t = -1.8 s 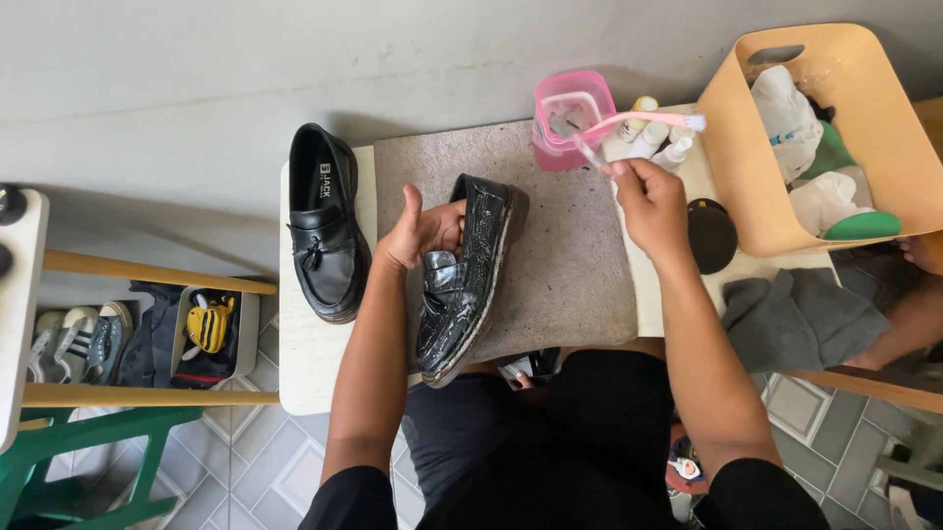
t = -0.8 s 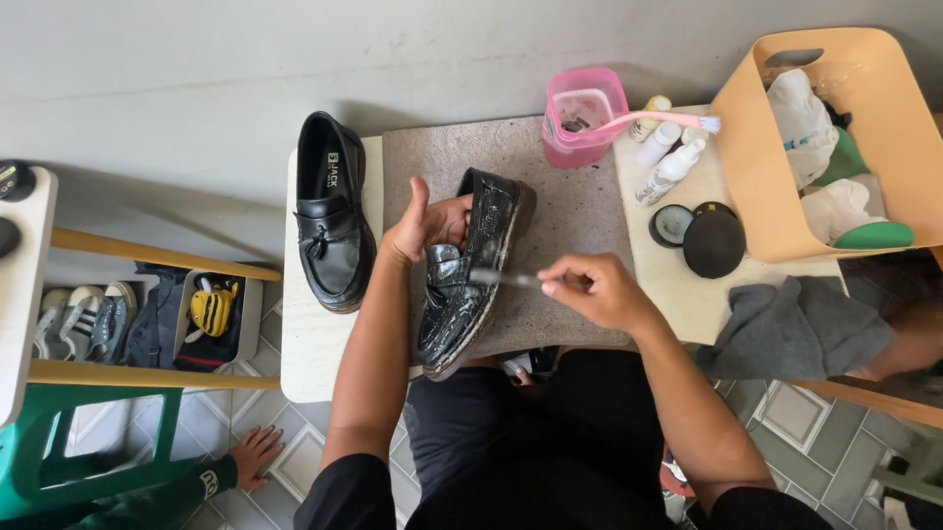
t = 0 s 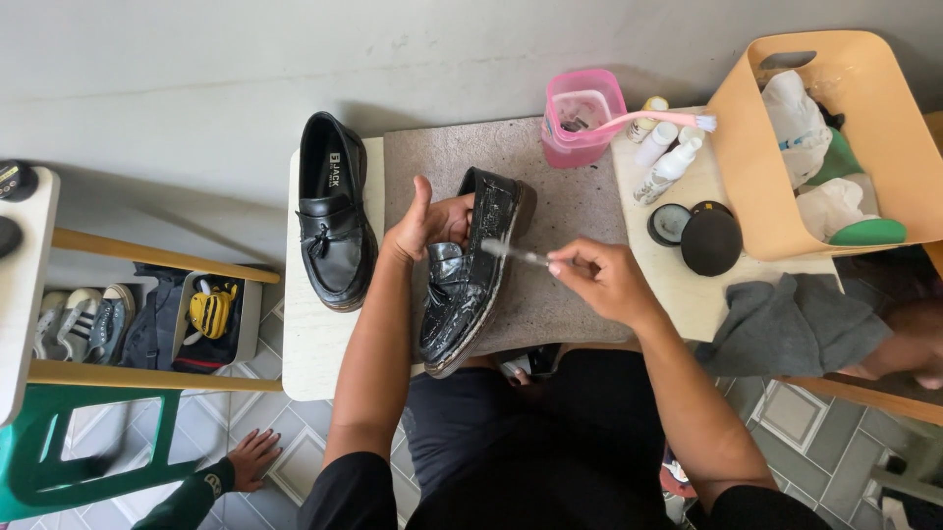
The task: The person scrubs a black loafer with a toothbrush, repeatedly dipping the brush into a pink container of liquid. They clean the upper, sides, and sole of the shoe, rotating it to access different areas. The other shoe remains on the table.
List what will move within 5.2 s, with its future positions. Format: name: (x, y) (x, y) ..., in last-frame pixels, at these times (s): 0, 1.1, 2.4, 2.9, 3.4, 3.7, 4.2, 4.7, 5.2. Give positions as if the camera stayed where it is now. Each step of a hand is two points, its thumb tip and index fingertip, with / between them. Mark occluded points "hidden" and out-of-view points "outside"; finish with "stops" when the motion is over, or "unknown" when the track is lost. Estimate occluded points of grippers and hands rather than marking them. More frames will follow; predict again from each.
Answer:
clear toothbrush: (530, 258) (526, 251) (538, 212) (545, 225) (556, 206) (546, 200) (528, 194) (525, 190) (526, 256)
right hand: (554, 269)/(549, 264) (549, 264)/(544, 258) (560, 219)/(557, 215) (565, 231)/(562, 226) (575, 216)/(572, 210) (566, 208)/(564, 207) (543, 197)/(542, 196) (540, 192)/(538, 194) (545, 255)/(543, 256)

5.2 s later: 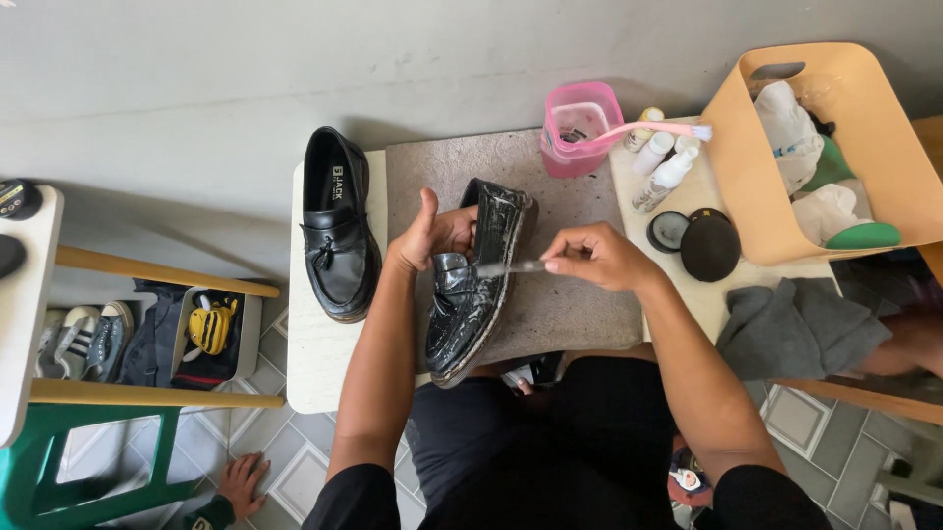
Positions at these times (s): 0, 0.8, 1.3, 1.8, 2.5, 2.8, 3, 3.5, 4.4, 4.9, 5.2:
clear toothbrush: (526, 266) (532, 232) (527, 265) (512, 318) (513, 313) (522, 308) (507, 331) (506, 339) (523, 298) (523, 282) (517, 266)
left hand: (420, 185)/(509, 214) (422, 190)/(504, 216) (418, 190)/(503, 216) (415, 190)/(504, 217) (416, 192)/(504, 213) (416, 195)/(507, 214) (418, 197)/(506, 220) (399, 192)/(505, 215) stops
right hand: (544, 265)/(542, 265) (554, 240)/(551, 234) (548, 276)/(542, 272) (536, 333)/(531, 327) (539, 326)/(533, 316) (550, 327)/(545, 321) (535, 346)/(526, 339) (531, 352)/(525, 343) (542, 303)/(537, 304) (541, 281)/(542, 287) (539, 261)/(537, 264)

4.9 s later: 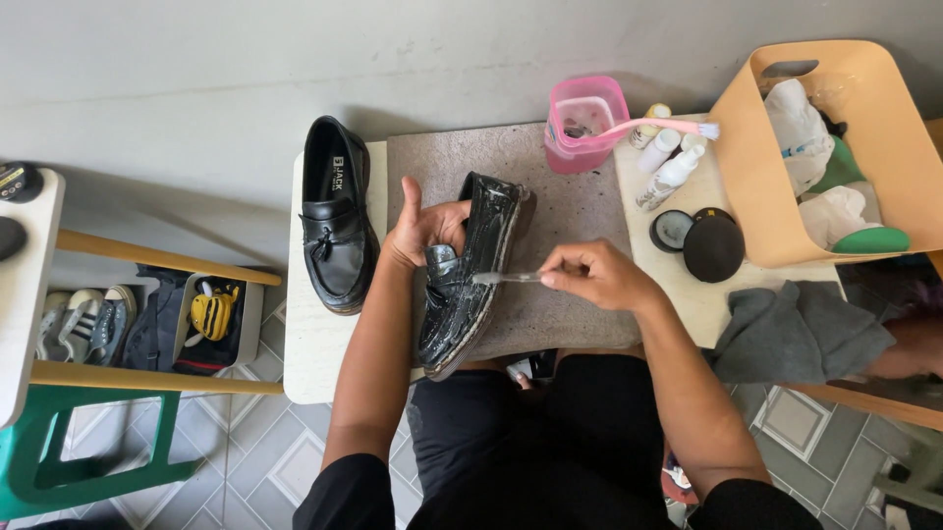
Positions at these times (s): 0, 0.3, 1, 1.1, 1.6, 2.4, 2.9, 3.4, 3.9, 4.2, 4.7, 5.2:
clear toothbrush: (525, 277) (519, 260) (526, 221) (519, 235) (530, 231) (548, 226) (542, 217) (531, 185) (593, 123) (608, 125) (516, 248) (524, 217)
right hand: (542, 276)/(544, 282) (541, 256)/(539, 259) (545, 232)/(542, 232) (541, 241)/(539, 246) (549, 234)/(549, 242) (566, 231)/(565, 244) (562, 224)/(564, 242) (549, 187)/(555, 204) (609, 131)/(602, 135) (627, 132)/(620, 128) (537, 249)/(527, 248) (541, 224)/(532, 223)

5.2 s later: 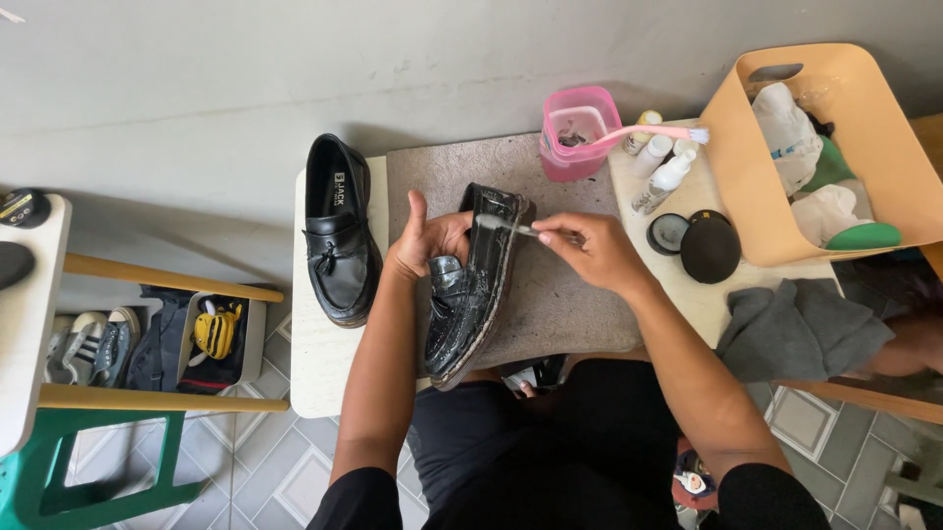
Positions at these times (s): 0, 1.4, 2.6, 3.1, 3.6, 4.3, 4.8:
black tassel loafer with soap streaks: (476, 284) (472, 289) (467, 287) (469, 286) (472, 285) (476, 282) (486, 265)
clear toothbrush: (525, 230) (512, 274) (537, 238) (531, 233) (520, 233) (582, 136) (611, 171)
left hand: (403, 191)/(505, 219) (403, 194)/(502, 218) (394, 193)/(497, 219) (396, 191)/(501, 218) (402, 192)/(501, 219) (402, 187)/(506, 212) (394, 176)/(480, 186)
right hand: (542, 237)/(533, 235) (531, 275)/(520, 275) (553, 243)/(545, 237) (546, 238)/(540, 233) (536, 236)/(529, 236) (591, 145)/(599, 146) (637, 188)/(621, 183)

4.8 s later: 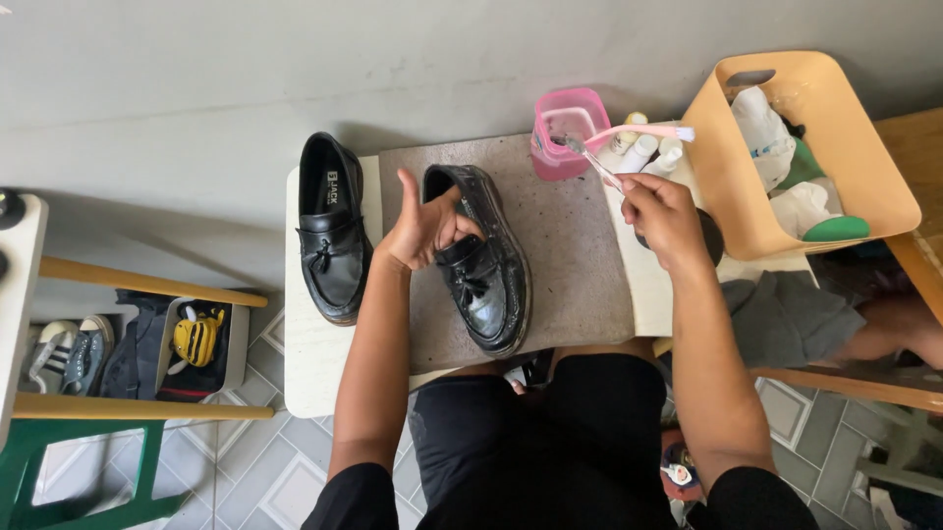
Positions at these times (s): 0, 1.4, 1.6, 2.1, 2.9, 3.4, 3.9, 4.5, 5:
clear toothbrush: (603, 169) (503, 264) (503, 271) (515, 252) (518, 257) (534, 250) (534, 271) (534, 282) (533, 288)
left hand: (390, 173)/(473, 185) (422, 186)/(496, 195) (420, 188)/(495, 197) (430, 178)/(496, 195) (454, 180)/(495, 206) (436, 186)/(503, 216) (464, 184)/(507, 210) (444, 186)/(501, 208) (441, 190)/(505, 210)
right hand: (627, 185)/(612, 181) (530, 267)/(514, 263) (528, 269)/(513, 268) (541, 258)/(525, 250) (542, 262)/(528, 257) (553, 255)/(539, 248) (553, 272)/(542, 265) (556, 281)/(547, 275) (557, 292)/(542, 286)

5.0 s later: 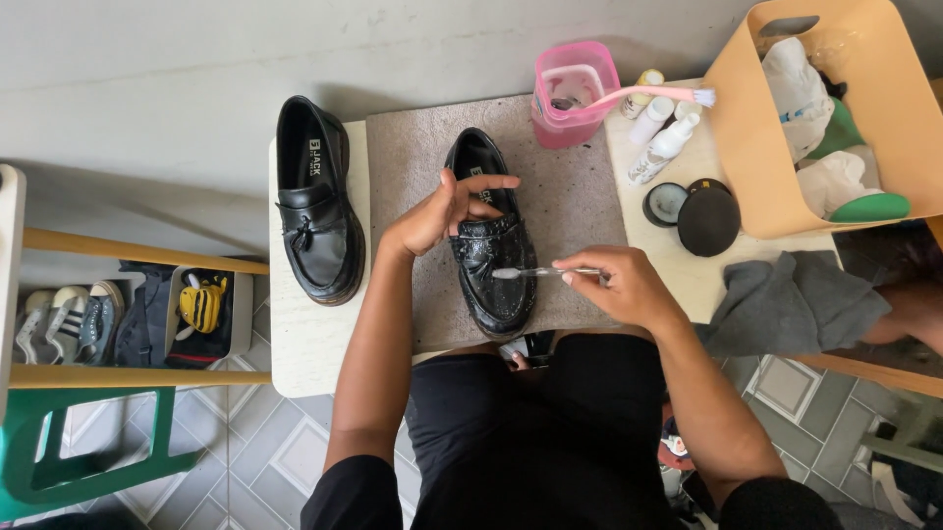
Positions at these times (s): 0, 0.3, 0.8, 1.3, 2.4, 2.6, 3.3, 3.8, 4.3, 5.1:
clear toothbrush: (541, 271) (531, 291) (517, 301) (530, 282) (553, 285) (545, 292) (548, 291) (551, 287) stops
left hand: (440, 164)/(513, 184) (430, 163)/(508, 183) (430, 164)/(509, 184) (434, 165)/(515, 186) (476, 200)/(520, 187) (475, 201)/(511, 202) (478, 200)/(510, 207) (472, 202)/(513, 203) stops
right hand: (566, 276)/(551, 269) (553, 295)/(539, 296) (542, 302)/(531, 303) (552, 288)/(539, 279) (576, 290)/(562, 279) (568, 295)/(554, 287) (568, 295)/(556, 287) (570, 292)/(557, 279) (571, 286)/(561, 273) (580, 288)/(565, 280)

